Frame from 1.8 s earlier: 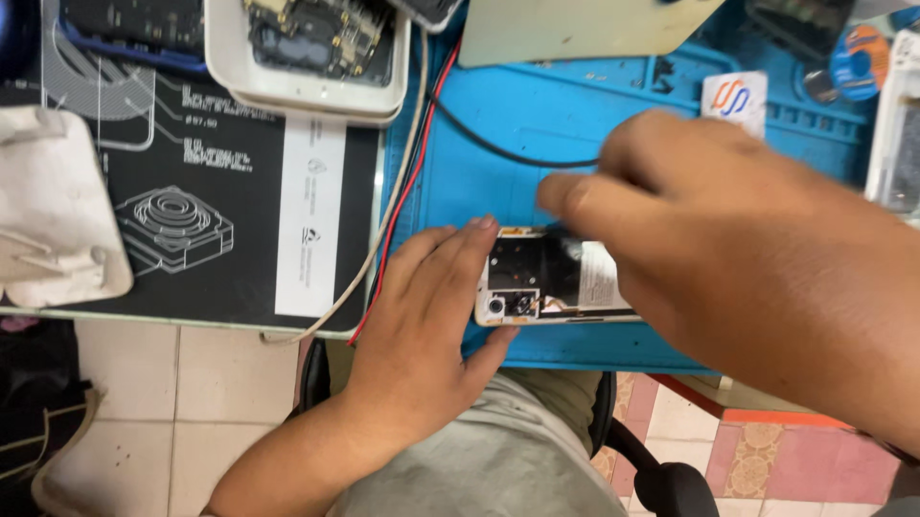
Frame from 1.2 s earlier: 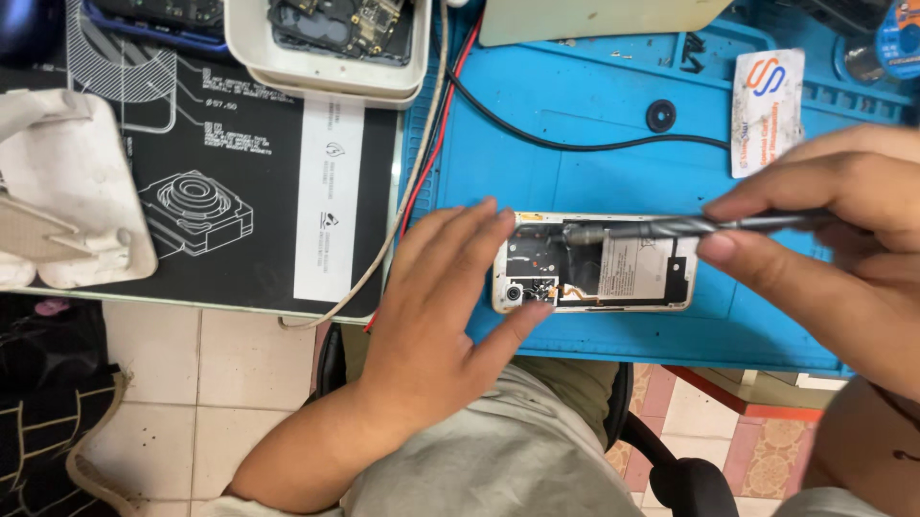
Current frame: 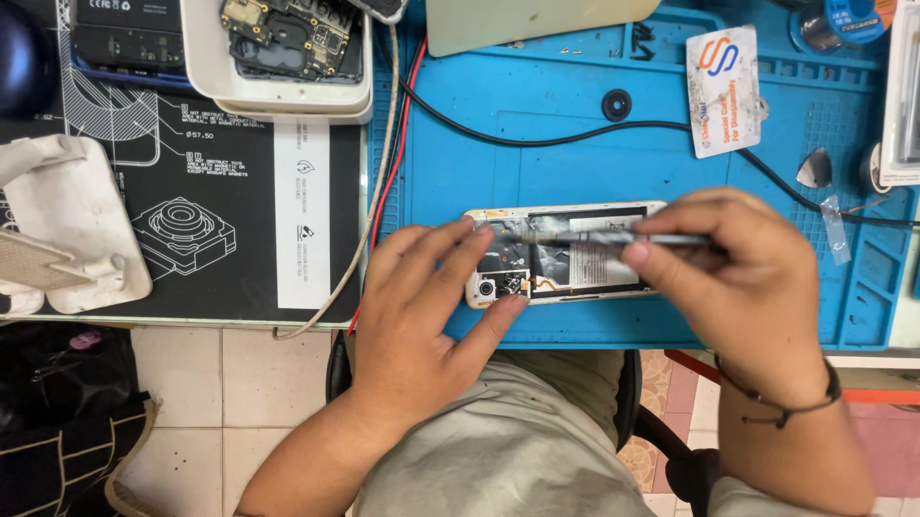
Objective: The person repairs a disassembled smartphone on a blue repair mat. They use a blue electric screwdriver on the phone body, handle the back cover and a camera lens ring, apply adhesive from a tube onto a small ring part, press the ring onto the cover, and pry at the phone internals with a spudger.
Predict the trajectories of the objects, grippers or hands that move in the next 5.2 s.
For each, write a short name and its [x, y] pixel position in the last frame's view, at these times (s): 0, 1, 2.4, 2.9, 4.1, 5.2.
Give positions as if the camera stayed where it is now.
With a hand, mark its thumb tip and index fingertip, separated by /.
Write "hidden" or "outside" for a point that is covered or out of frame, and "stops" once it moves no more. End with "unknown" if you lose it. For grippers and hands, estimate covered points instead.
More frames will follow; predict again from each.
grey metal screwdriver: [611, 237] [581, 192] stops
pale gold phone back cover: [532, 19] outside [505, 297] [602, 380] [607, 399] [622, 409]
black camera lens ring: [615, 105] [615, 105] hidden [764, 325] [749, 371] [764, 389]
left hand: [517, 303]/[483, 229] outside [480, 311]/[466, 265] [572, 383]/[585, 331] [584, 420]/[606, 305] [594, 424]/[609, 320]
right hand: [628, 253]/[643, 226] [669, 116]/[687, 106] [657, 128]/[655, 105] [822, 339]/[782, 304] [804, 392]/[774, 351] [816, 411]/[790, 367]

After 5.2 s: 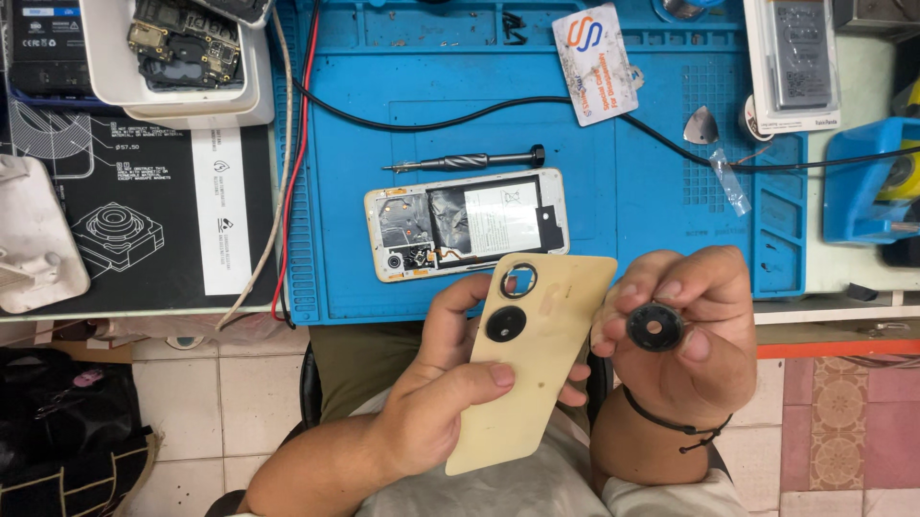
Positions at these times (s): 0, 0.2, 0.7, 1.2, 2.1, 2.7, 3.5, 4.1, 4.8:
pale gold phone back cover: [528, 362] [527, 361] [529, 372] [527, 368] [528, 363] [520, 355] [291, 285] [297, 247] [289, 248]
black camera lens ring: [654, 327] [650, 327] [659, 340] [652, 330] [650, 304] [651, 293] [640, 265] stops
left hand: [499, 377]/[506, 278] [498, 376]/[505, 280] [504, 402]/[521, 305] [505, 397]/[514, 299] [507, 382]/[522, 287] [497, 371]/[515, 279] [276, 267]/[264, 206] [299, 243]/[241, 188] [440, 365]/[425, 325]
right hand: [697, 339]/[673, 303] [692, 337]/[669, 304] [701, 349]/[680, 313] [692, 339]/[671, 303] [669, 330]/[676, 275] [659, 309]/[659, 266] [652, 285]/[657, 246] [680, 283]/[684, 242] [737, 17]/outside

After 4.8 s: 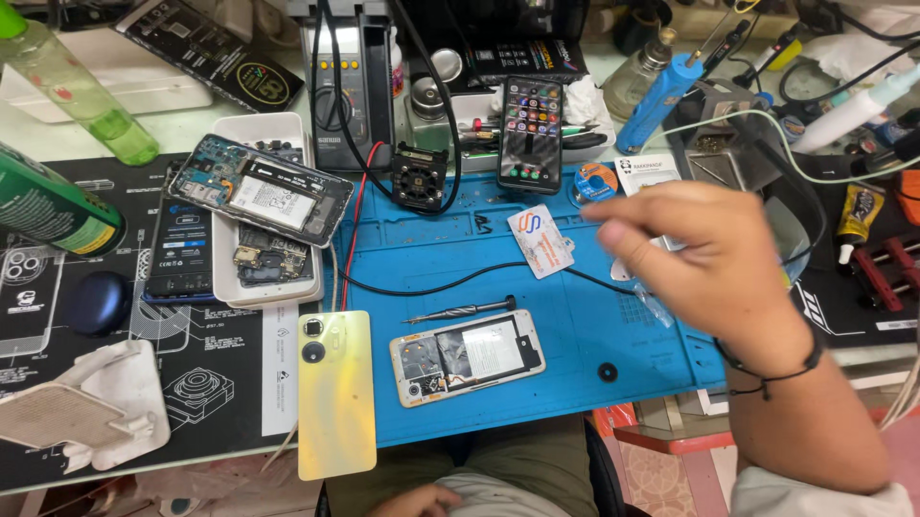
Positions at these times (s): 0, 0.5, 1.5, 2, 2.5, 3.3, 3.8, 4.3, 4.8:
silver and yellow adhesive tube: [858, 218] [858, 218] hidden hidden hidden outside outside [749, 431] [750, 442]
left hand: [453, 505]/[434, 463] [424, 449]/[379, 410] [444, 471]/[436, 448] outside/[478, 496] outside outside outside [626, 484]/[588, 467] [631, 480]/[594, 471]
right hand: [614, 227]/[606, 200] [672, 303]/[666, 276] [800, 335]/[794, 331] unknown

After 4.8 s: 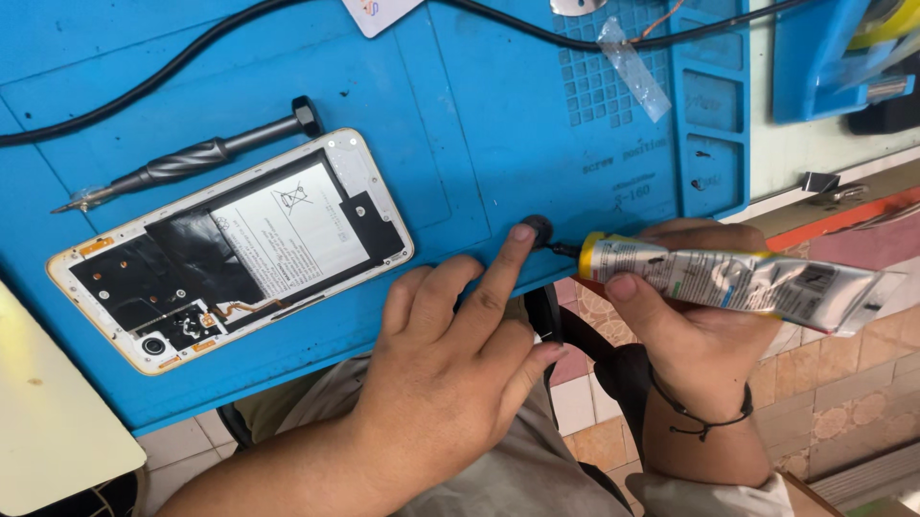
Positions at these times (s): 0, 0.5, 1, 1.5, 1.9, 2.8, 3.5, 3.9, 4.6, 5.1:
silver and yellow adhesive tube: [726, 279] [739, 274] [738, 273] [757, 246] [735, 239] [750, 238] [736, 235] [749, 227] [717, 234] [718, 236]
left hand: [552, 361]/[502, 353] [564, 357]/[512, 342] [562, 356]/[510, 341] [558, 353]/[508, 340] [558, 354]/[506, 344] [559, 354]/[510, 342] stops
right hand: [615, 274]/[663, 252] [626, 264]/[669, 250] [624, 266]/[672, 247] [643, 244]/[697, 221] [624, 242]/[675, 218] [631, 237]/[681, 216] [620, 238]/[668, 218] [632, 230]/[680, 212] [605, 240]/[651, 209] [606, 238]/[656, 215]

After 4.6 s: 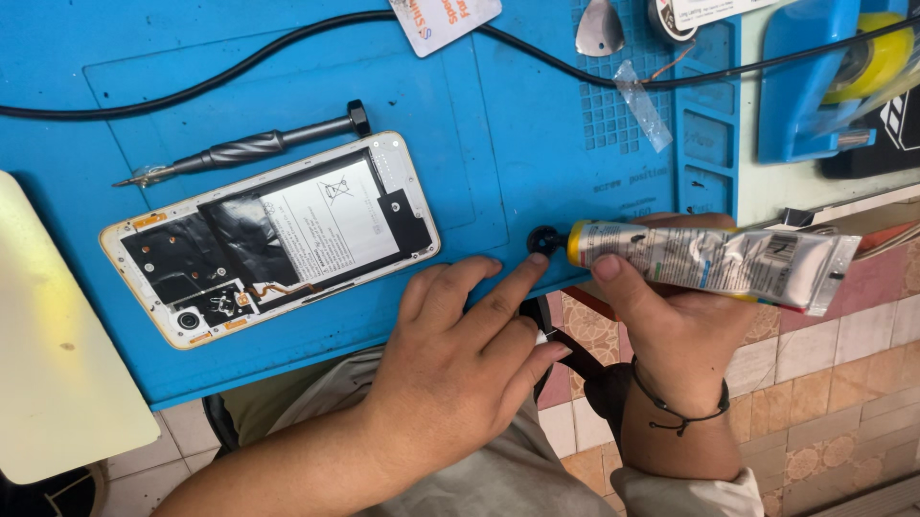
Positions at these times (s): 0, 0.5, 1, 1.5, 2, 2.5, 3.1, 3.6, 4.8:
pale gold phone back cover: [53, 339] [53, 339] [53, 339] [53, 339] [53, 339] [53, 339] [53, 339] [53, 339] [38, 303]
silver and yellow adhesive tube: [707, 258] [708, 259] [723, 288] [708, 283] [711, 284] [729, 327] [687, 363] [725, 438] hidden
small white tube cap with pin: [540, 337] [542, 337] [535, 346] [536, 343] [536, 338] [496, 417] [472, 452] [481, 455] hidden
left hand: [557, 360]/[516, 341] [557, 358]/[516, 341] [552, 371]/[513, 345] [551, 367]/[514, 341] [552, 359]/[515, 338] [539, 453]/[505, 429] [506, 489]/[483, 469] [513, 494]/[496, 472] [66, 312]/outside
right hand: [606, 258]/[648, 233] [606, 256]/[652, 238] [625, 284]/[667, 263] [609, 279]/[650, 255] [611, 280]/[654, 261] [702, 390]/[677, 323] [632, 435]/[627, 366] [594, 486]/[613, 414] [644, 132]/[642, 83]

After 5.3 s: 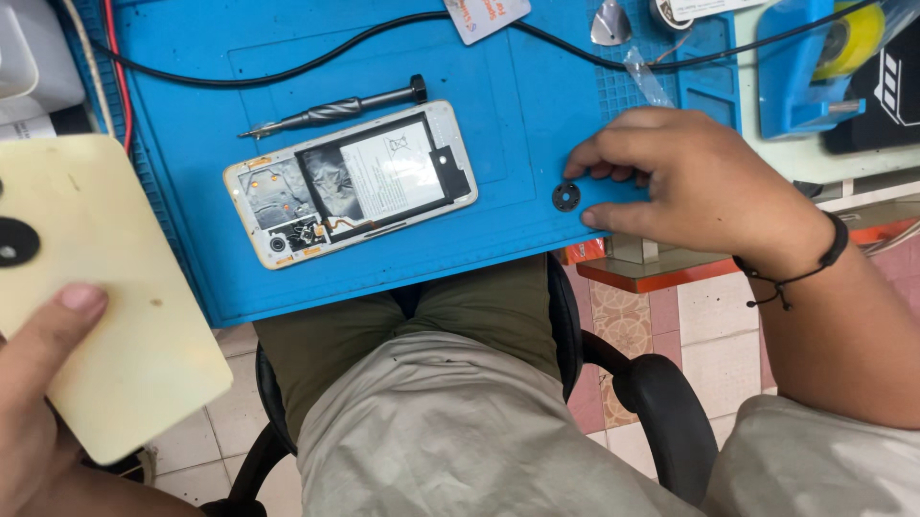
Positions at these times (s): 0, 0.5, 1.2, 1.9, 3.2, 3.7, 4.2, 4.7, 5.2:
pale gold phone back cover: [93, 294] [390, 351] [443, 315] [440, 315] [435, 290] [439, 269] [455, 287] [483, 296] [477, 300]
black camera lens ring: [566, 197] [565, 196] [572, 201] [521, 256] [463, 253] [468, 254] [499, 275] [525, 291] [520, 282]
left hand: [118, 294]/[100, 251] [387, 353]/[378, 287] [434, 314]/[413, 251] [422, 325]/[394, 248] [426, 334]/[410, 270] [423, 343]/[428, 269] [413, 359]/[436, 289] [437, 375]/[461, 312] [438, 375]/[463, 300]
right hand: [594, 223]/[575, 173] [583, 223]/[563, 177] [583, 229]/[589, 184] [527, 288]/[546, 234] [480, 287]/[493, 228] [483, 293]/[492, 225] [509, 306]/[513, 248] [533, 327]/[544, 260] [538, 316]/[545, 249]

